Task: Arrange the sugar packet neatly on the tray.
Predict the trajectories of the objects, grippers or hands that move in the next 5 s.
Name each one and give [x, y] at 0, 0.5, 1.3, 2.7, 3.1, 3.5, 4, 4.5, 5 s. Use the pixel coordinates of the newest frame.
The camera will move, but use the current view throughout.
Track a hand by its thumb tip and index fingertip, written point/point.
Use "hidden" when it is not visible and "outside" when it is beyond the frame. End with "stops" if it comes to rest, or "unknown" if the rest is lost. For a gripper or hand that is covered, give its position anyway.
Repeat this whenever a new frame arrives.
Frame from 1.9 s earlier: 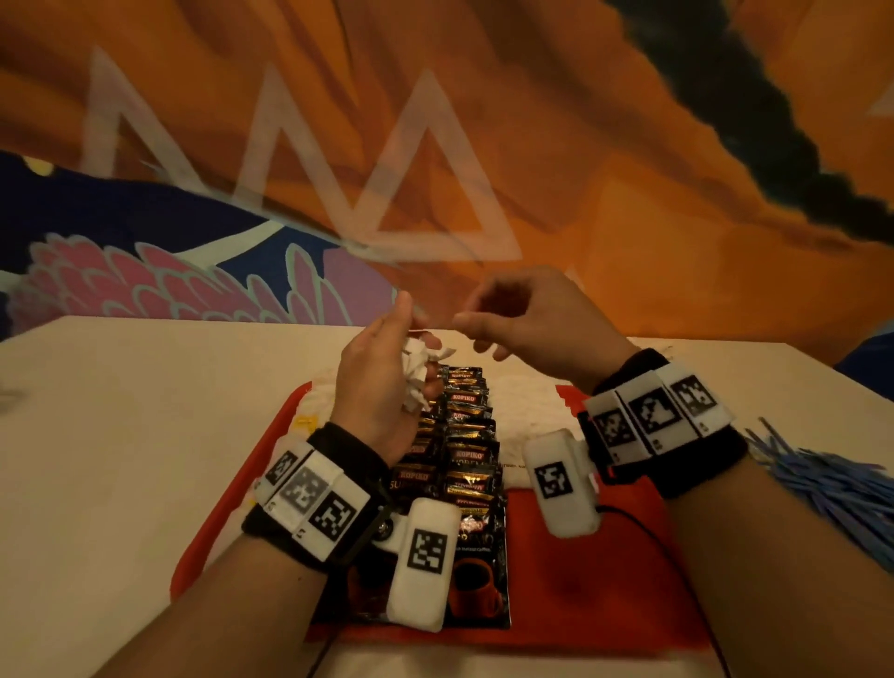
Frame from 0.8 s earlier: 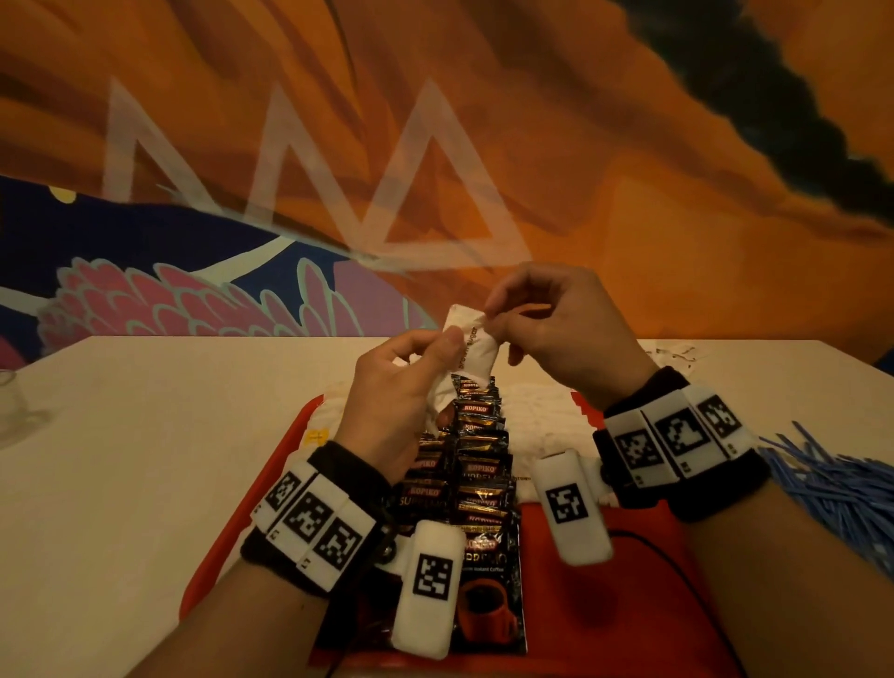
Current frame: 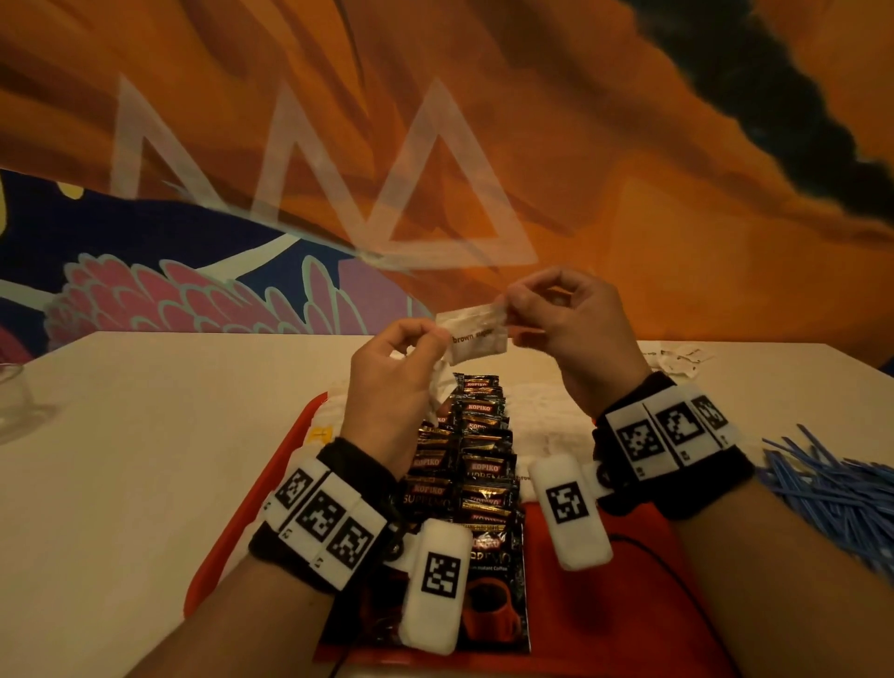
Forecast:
bunch of white sugar packets: [441, 384] [440, 384] [436, 378] [440, 388] [436, 383] [441, 402] [434, 401] stops
white brown-sugar packet: [471, 333] [471, 337] [556, 478] [544, 499] stops
white brown-sugar packet: hidden hidden hidden hidden hidden [474, 329] [472, 341] [466, 345] [479, 355]
left hand: [451, 329]/[450, 334] [448, 327]/[443, 331] [434, 321]/[436, 324] [415, 305]/[455, 342] [404, 298]/[447, 340] [472, 326]/[473, 353] [462, 334]/[462, 337] [459, 332]/[468, 338] [444, 324]/[457, 339]
right hand: [509, 290]/[513, 293] [493, 318]/[492, 316] [574, 472]/[587, 475] [483, 373]/[485, 353] [435, 367]/[442, 370] [486, 312]/[491, 316] [479, 310]/[501, 294] [478, 321]/[484, 324] [492, 363]/[496, 366]

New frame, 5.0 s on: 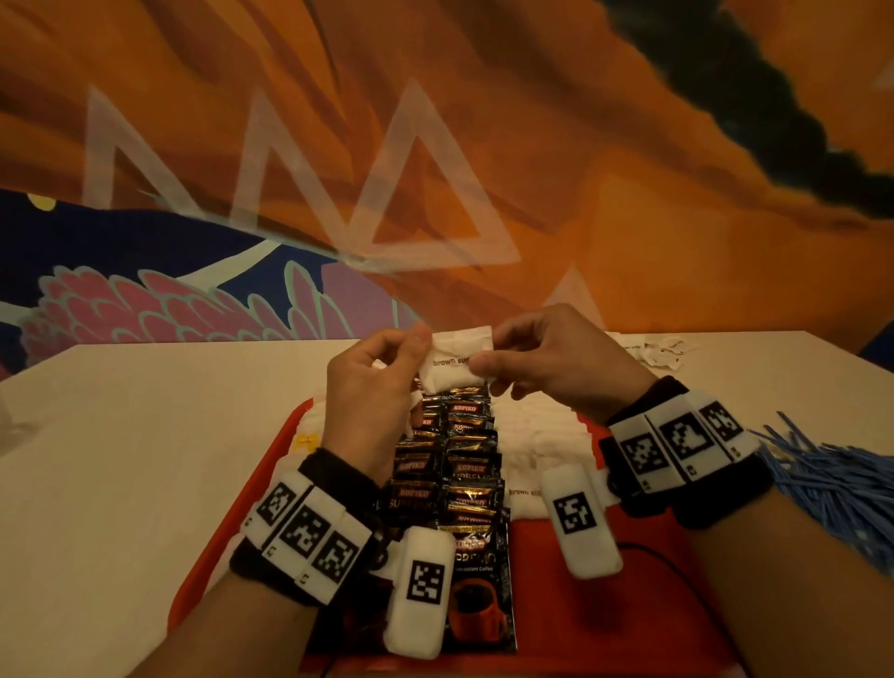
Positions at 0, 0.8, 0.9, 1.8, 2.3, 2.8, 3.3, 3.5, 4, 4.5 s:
bunch of white sugar packets: [415, 405] [419, 412] [417, 414] [417, 409] [424, 417] [427, 425] [418, 419] [409, 412] [418, 402] [430, 390]
white brown-sugar packet: [455, 359] [577, 496] [577, 497] [567, 497] stops
white brown-sugar packet: hidden hidden hidden hidden hidden [459, 338] [456, 339] [450, 345] [451, 349] [481, 377]
left hand: [423, 328]/[436, 342] [425, 328]/[435, 347] [423, 327]/[434, 346] [375, 311]/[435, 348] [395, 309]/[467, 354] [456, 340]/[466, 345] [443, 343]/[446, 338] [435, 335]/[438, 340] [423, 337]/[439, 334] [436, 330]/[445, 334]
right hand: [472, 365]/[477, 368] [584, 495]/[602, 494] [584, 498]/[605, 496] [466, 394]/[471, 392] [431, 403]/[423, 387] [453, 352]/[460, 328] [459, 336]/[463, 344] [454, 376]/[454, 347] [469, 318]/[465, 334] [488, 381]/[492, 379]

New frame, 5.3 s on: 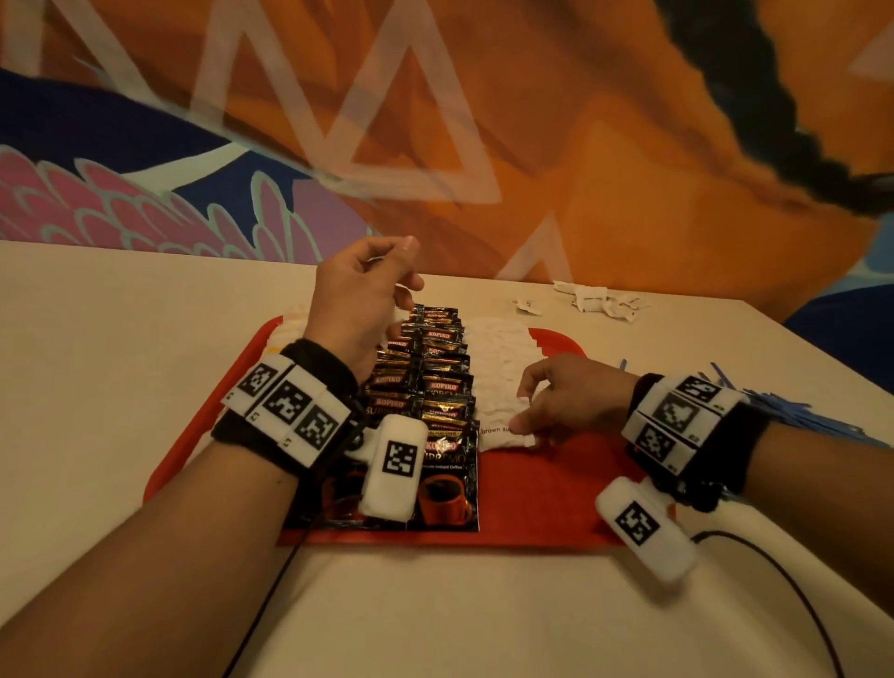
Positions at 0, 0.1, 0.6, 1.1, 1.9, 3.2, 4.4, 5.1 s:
white brown-sugar packet: hidden hidden hidden hidden [429, 262] [442, 257] [436, 258] [534, 406]
left hand: [410, 238]/[413, 244] [410, 240]/[417, 249] [406, 236]/[419, 256] [365, 215]/[430, 257] [439, 248]/[443, 256] [430, 260]/[428, 254] [410, 244]/[419, 251] [406, 237]/[421, 259]
right hand: [508, 427]/[519, 408] [505, 426]/[524, 407] [513, 448]/[503, 424] [456, 312]/[467, 309] [433, 269]/[446, 276] [448, 271]/[450, 265] [471, 228]/[466, 245] [550, 404]/[553, 403]

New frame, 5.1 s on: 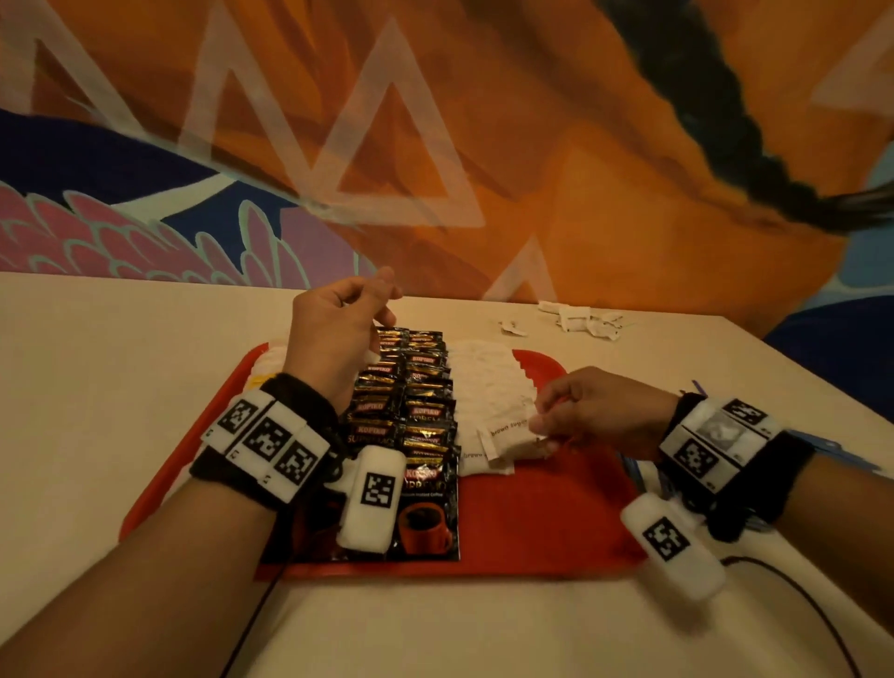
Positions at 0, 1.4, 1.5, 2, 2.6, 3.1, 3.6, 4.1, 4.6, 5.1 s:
bunch of white sugar packets: [372, 350] [390, 343] [391, 340] [396, 342] [378, 352] [375, 350] [380, 351] hidden hidden hidden
white brown-sugar packet: [513, 432] hidden hidden hidden hidden hidden [527, 449] stops
white brown-sugar packet: hidden hidden hidden hidden [410, 281] [416, 287] [463, 352] [493, 465] [485, 472] [482, 471]
left hand: [384, 268]/[399, 289] [353, 247]/[404, 269] [356, 247]/[401, 262] [388, 239]/[411, 271] [409, 283]/[401, 268] [397, 280]/[406, 286] [397, 272]/[407, 300] [400, 273]/[408, 301] [394, 276]/[401, 303] [347, 257]/[409, 306]
right hand: [530, 429]/[533, 427] [400, 321]/[401, 312] [389, 317]/[389, 310] [399, 337]/[406, 304] [406, 310]/[414, 282] [431, 271]/[428, 278] [467, 356]/[483, 366] [502, 464]/[515, 464] [482, 472]/[487, 445] [412, 376]/[427, 360]

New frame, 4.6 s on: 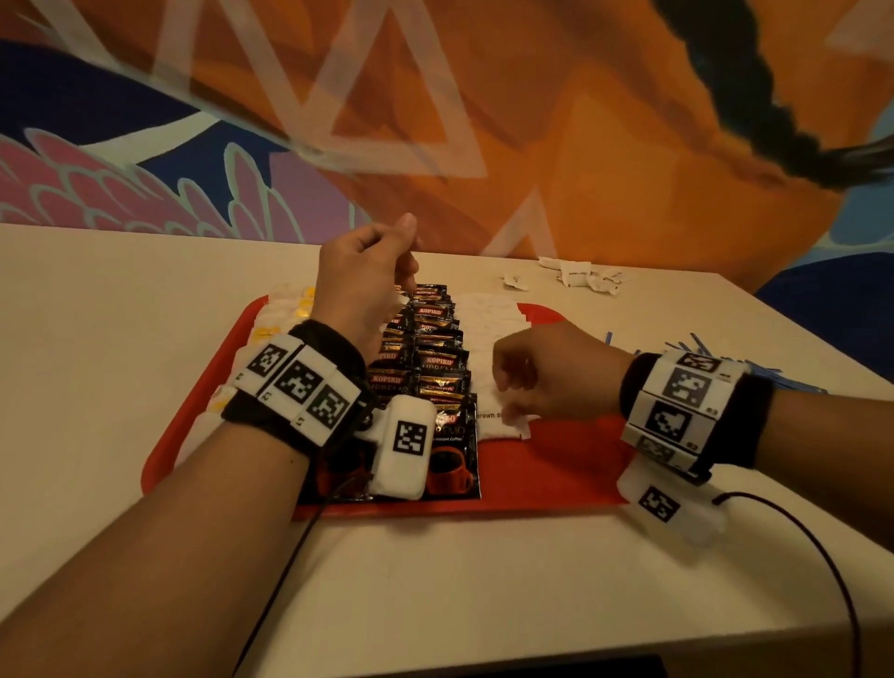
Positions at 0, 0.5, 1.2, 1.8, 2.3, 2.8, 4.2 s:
white brown-sugar packet: hidden hidden [408, 269] [408, 255] [431, 270] [530, 400] [524, 437]
left hand: [409, 217]/[418, 246] [361, 196]/[426, 249] [418, 229]/[420, 223] [403, 221]/[412, 227] [404, 225]/[413, 226] [384, 213]/[398, 226] unknown
right hand: [497, 417]/[502, 391] [432, 321]/[446, 305] [425, 240]/[434, 245] [442, 237]/[456, 232] [453, 277]/[459, 276] [558, 409]/[557, 407] unknown

